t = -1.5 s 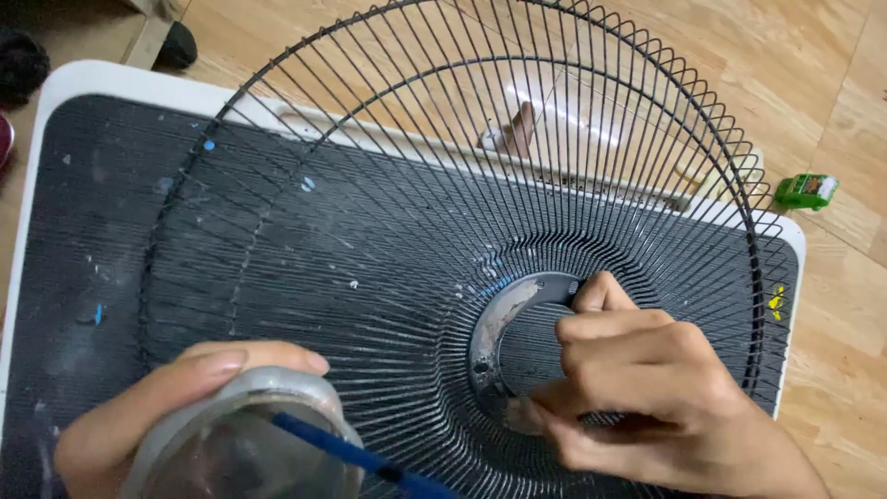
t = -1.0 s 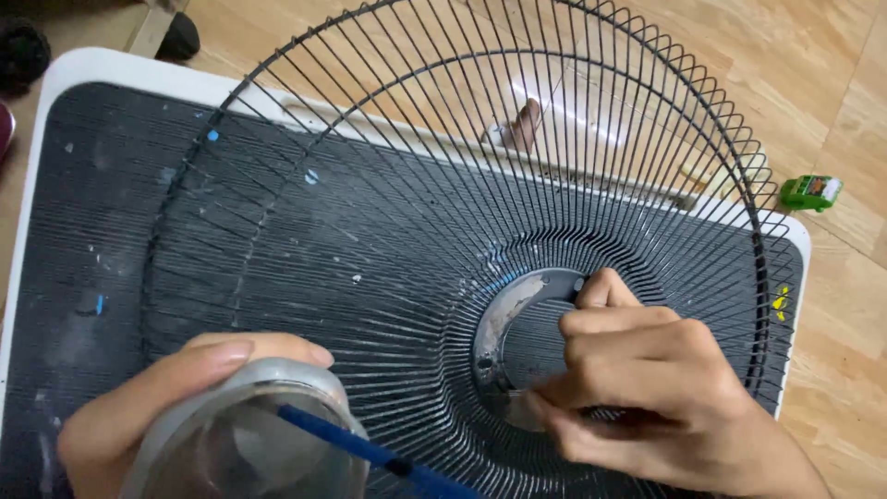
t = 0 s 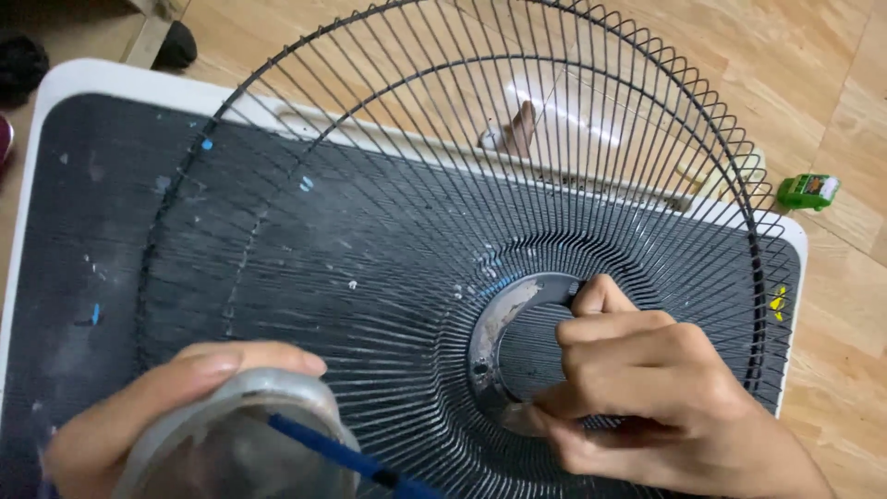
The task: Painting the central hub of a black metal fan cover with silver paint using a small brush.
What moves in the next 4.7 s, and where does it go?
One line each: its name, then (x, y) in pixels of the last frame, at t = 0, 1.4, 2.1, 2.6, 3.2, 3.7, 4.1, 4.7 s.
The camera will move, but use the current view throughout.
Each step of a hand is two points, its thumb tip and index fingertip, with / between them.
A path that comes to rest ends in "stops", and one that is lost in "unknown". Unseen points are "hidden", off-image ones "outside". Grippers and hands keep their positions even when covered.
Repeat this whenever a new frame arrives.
glass jar: (238, 450) (243, 454) (237, 457) (239, 455) (243, 451) (237, 455) (229, 433) (209, 432)
blue paintbrush: (358, 460) (349, 467) (358, 468) (363, 466) (368, 461) (354, 464) (368, 465) (320, 462)
left hand: (233, 446)/(221, 356) (211, 439)/(224, 366) (235, 452)/(225, 362) (235, 441)/(232, 359) (247, 437)/(229, 353) (227, 436)/(210, 360) (206, 358)/(294, 371) (188, 360)/(277, 376)
right hand: (530, 431)/(564, 453) (530, 433)/(565, 455) (519, 407)/(558, 436) (520, 405)/(555, 435) (514, 408)/(556, 435) (525, 417)/(563, 446) (654, 388)/(682, 446) (641, 382)/(681, 443)

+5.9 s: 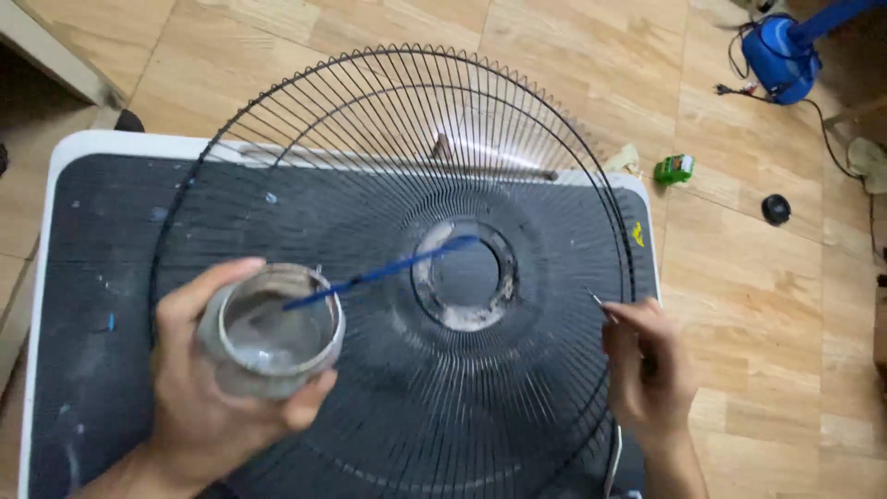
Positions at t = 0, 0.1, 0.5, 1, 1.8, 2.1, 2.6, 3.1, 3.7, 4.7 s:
glass jar: (269, 333) (257, 331) (247, 330) (270, 321) (286, 329) (280, 339) (278, 353) (292, 363) (296, 365) (294, 350)
blue paintbrush: (381, 273) (359, 261) (338, 254) (366, 254) (378, 273) (380, 295) (380, 324) (407, 348) (424, 354) (403, 324)
gray and white toothbrush: (613, 460) (613, 460) (613, 460) (616, 471) (571, 302) (564, 295) (512, 339) (516, 287) (480, 280) (463, 337)
small metal scraping tool: (603, 306) (620, 330) (621, 417) (634, 423) stops
left hand: (338, 382)/(237, 269) (328, 387)/(229, 270) (313, 372)/(226, 271) (328, 376)/(251, 264) (340, 384)/(265, 273) (331, 383)/(255, 280) (337, 385)/(246, 290) (358, 386)/(261, 299) (362, 401)/(266, 301) (350, 387)/(268, 287)
right hand: (614, 330)/(608, 310) (626, 349)/(622, 332) (612, 425)/(623, 405) (600, 491)/outside (595, 273)/(606, 302) (595, 261)/(614, 291) (548, 334)/(562, 344) (551, 271)/(570, 297) (506, 230)/(535, 273) (496, 284)/(531, 313)

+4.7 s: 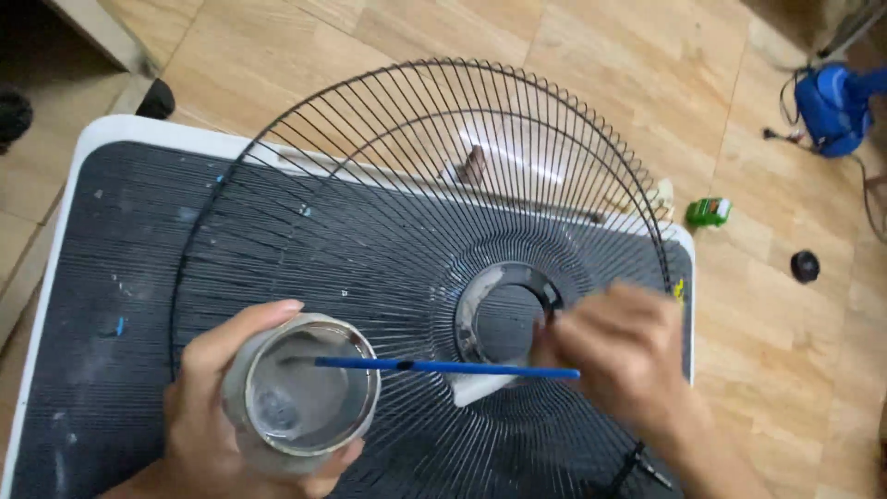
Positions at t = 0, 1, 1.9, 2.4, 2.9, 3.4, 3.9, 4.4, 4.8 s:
glass jar: (301, 392) (296, 392) (308, 379) (304, 373) (275, 369) (280, 375) (293, 372) (253, 402) (234, 484)
blue paintbrush: (432, 366) (423, 361) (437, 351) (437, 347) (401, 334) (402, 344) (419, 337) (361, 350) (333, 407)
black wire fan cover: (478, 316) (478, 316) (478, 316) (478, 316) (478, 316) (478, 316) (478, 316) (478, 316) (441, 321)
gray and white toothbrush: (496, 381) (604, 371) (564, 371) (588, 408) (641, 332) (566, 317) (761, 391) (698, 431) (714, 436)
left hand: (364, 436)/(274, 313) (358, 435)/(267, 310) (366, 430)/(277, 305) (368, 432)/(274, 294) (339, 414)/(248, 290) (343, 423)/(256, 293) (352, 426)/(267, 297) (331, 452)/(222, 335) outside/(183, 418)
right hand: (537, 320)/(575, 359) (634, 325)/(633, 355) (591, 309)/(606, 354) (599, 354)/(602, 368) (677, 296)/(672, 327) (567, 266)/(563, 298) (776, 412)/(776, 421) (676, 431)/(687, 423) (614, 440)/(649, 384)

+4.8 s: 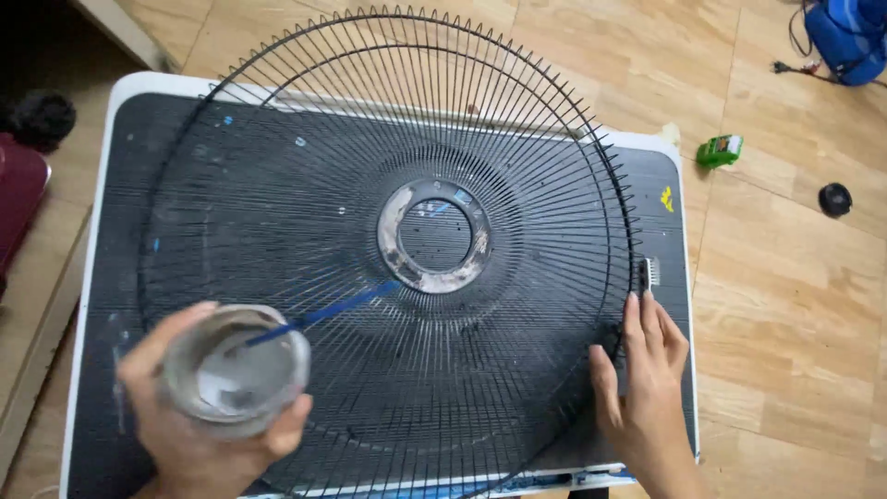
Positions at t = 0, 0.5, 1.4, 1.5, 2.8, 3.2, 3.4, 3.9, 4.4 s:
glass jar: (236, 370) (251, 401) (298, 283) (309, 286) (321, 359) (280, 335) (284, 291) (354, 302) (314, 287)
blue paintbrush: (319, 315) (344, 360) (432, 258) (443, 268) (453, 398) (408, 346) (459, 216) (483, 363) (537, 336)
black wire fan cover: (419, 247) (417, 227) (390, 285) (388, 289) (408, 268) (419, 268) (421, 284) (410, 296) (410, 296)
left hand: (309, 400)/(189, 316) (320, 426)/(206, 340) (353, 355)/(277, 201) (359, 363)/(293, 208) (383, 422)/(283, 293) (343, 420)/(260, 261) (343, 372)/(258, 207) (380, 367)/(328, 230) (354, 338)/(282, 217)
right hand: (596, 356)/(627, 302) (438, 433)/(441, 370) (435, 485)/(415, 438) (446, 481)/(421, 454) (569, 358)/(563, 302) (616, 336)/(601, 293) (604, 339)/(597, 304) (437, 345)/(425, 326) (599, 366)/(601, 342)

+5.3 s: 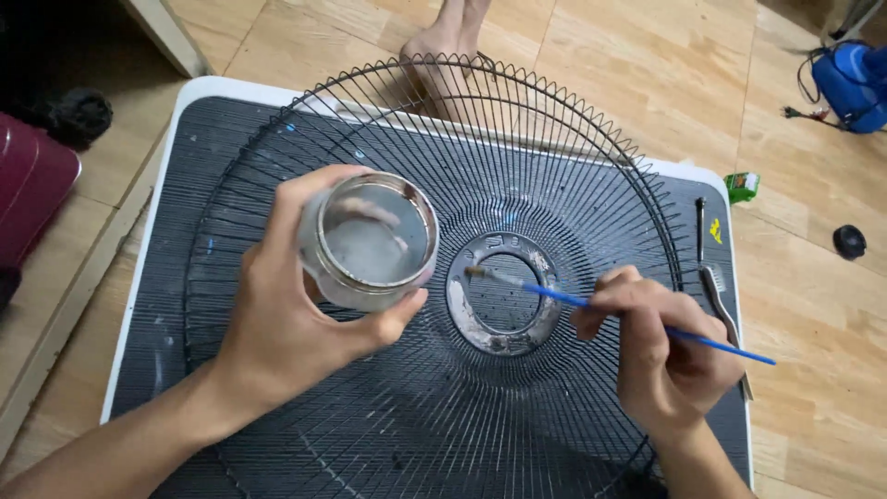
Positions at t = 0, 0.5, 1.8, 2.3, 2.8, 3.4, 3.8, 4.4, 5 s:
blue paintbrush: (619, 316) (621, 311) (591, 346) (604, 346) (607, 348) (609, 342) (601, 333) (626, 338) (635, 330)
right hand: (636, 307)/(604, 309) (623, 305)/(591, 310) (597, 342)/(568, 340) (609, 344)/(575, 336) (598, 338)/(574, 327) (625, 337)/(582, 342) (599, 334)/(571, 326) (654, 327)/(614, 344) (690, 344)/(637, 331)

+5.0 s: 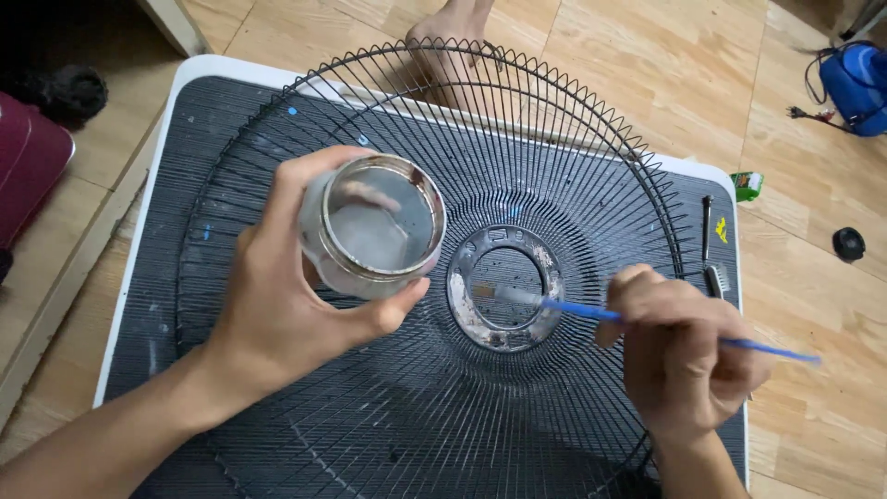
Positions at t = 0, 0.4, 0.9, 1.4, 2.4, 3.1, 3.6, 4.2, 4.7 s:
glass jar: (371, 226) (393, 245) (391, 230) (389, 234) (385, 228) (388, 229) (390, 228) (392, 229) (399, 238)
blue paintbrush: (644, 323) (610, 310) (696, 275) (628, 339) (591, 341) (573, 358) (602, 345) (616, 351) (536, 271)
left hand: (419, 293)/(363, 159) (411, 305)/(387, 170) (423, 290)/(380, 156) (427, 294)/(378, 157) (426, 286)/(374, 152) (424, 286)/(376, 151) (426, 290)/(377, 154) (429, 291)/(380, 154) (424, 291)/(393, 157)
right hand: (702, 339)/(647, 324) (552, 300)/(521, 289) (712, 291)/(702, 308) (617, 321)/(605, 309) (577, 341)/(571, 328) (560, 370)/(549, 351) (601, 353)/(582, 338) (618, 353)/(588, 340) (477, 282)/(457, 251)

